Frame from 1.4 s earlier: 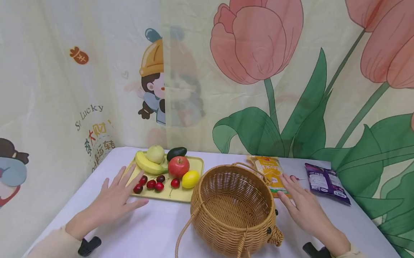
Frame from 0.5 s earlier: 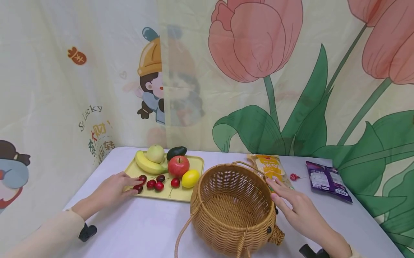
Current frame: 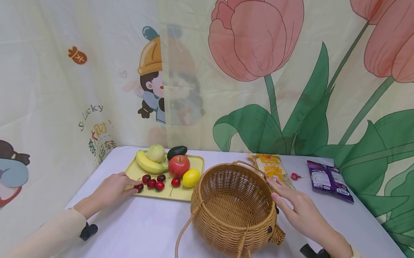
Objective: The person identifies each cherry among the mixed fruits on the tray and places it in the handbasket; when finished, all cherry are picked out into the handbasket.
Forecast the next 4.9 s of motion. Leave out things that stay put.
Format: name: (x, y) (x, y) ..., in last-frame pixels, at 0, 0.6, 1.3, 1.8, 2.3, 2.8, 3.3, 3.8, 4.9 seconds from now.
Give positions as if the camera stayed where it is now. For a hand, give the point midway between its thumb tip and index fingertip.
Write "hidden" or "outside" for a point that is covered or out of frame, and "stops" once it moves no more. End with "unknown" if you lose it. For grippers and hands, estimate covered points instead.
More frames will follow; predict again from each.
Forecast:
dark red cherry: (138, 187) (138, 187) (138, 169) (168, 163) (217, 171) (252, 189) (256, 194) (251, 205) (246, 210)
left hand: (138, 189) (138, 189) (138, 173) (167, 165) (217, 173) (253, 190) (258, 198) (253, 208) (257, 190)

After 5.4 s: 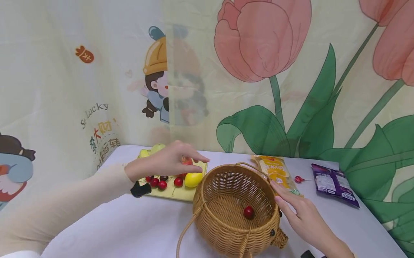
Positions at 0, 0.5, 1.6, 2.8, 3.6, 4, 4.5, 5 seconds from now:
red cherry: (162, 185) (162, 185) (162, 185) (163, 183) (201, 171) (229, 183) (246, 194) (252, 199)
left hand: (204, 169) (152, 180) (163, 189) (161, 186) (199, 174) (227, 185) (244, 197) (251, 202)

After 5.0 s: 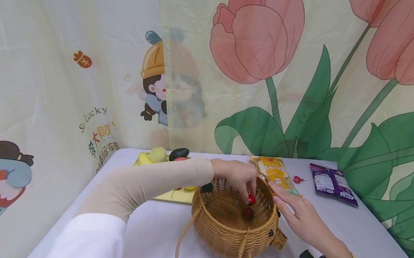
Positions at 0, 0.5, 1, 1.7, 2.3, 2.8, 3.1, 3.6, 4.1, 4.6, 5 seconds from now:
red cherry: (251, 199) (250, 211) (248, 216) (242, 220) stops
left hand: (250, 203) (250, 213) (250, 214) (252, 210) (255, 195) (206, 169) (166, 175) (148, 185) (150, 187) stops

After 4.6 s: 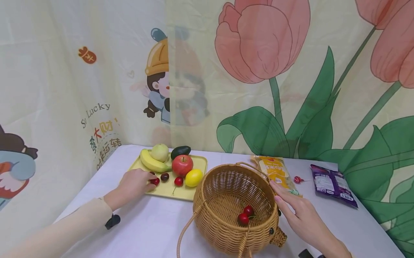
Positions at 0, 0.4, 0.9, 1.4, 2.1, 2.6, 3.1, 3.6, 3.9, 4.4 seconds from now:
red cherry: (155, 181) (154, 181) (153, 181) (154, 175) (186, 166) (226, 174) (247, 190) (249, 193) (253, 203) (251, 203)
left hand: (154, 186) (154, 184) (153, 183) (153, 178) (184, 166) (226, 175) (247, 191) (250, 195) (254, 205) (251, 204)

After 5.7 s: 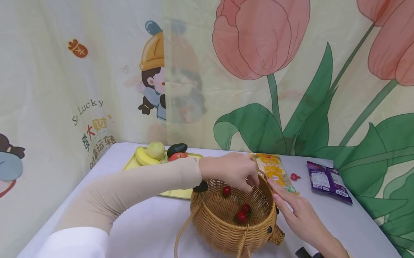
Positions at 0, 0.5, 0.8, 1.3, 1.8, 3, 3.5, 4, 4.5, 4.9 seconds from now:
red cherry: (146, 174) (146, 174) (146, 174) (146, 174) (146, 174) (147, 171) (147, 171) (148, 172) (147, 168) (169, 156)
left hand: (253, 189) (202, 170) (161, 174) (132, 183) (144, 177) (145, 175) (144, 175) (144, 175) (144, 170) (166, 156)

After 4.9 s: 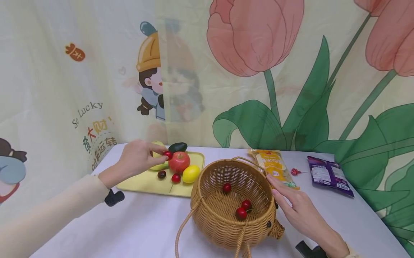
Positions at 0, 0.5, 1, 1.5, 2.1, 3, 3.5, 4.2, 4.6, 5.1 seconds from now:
red cherry: (168, 156) (215, 153) (252, 170) (258, 184) (254, 194) (252, 210) stops
left hand: (165, 156) (213, 154) (252, 171) (260, 185) (255, 196) (256, 180) (228, 169) (151, 174) (155, 177) (160, 177)

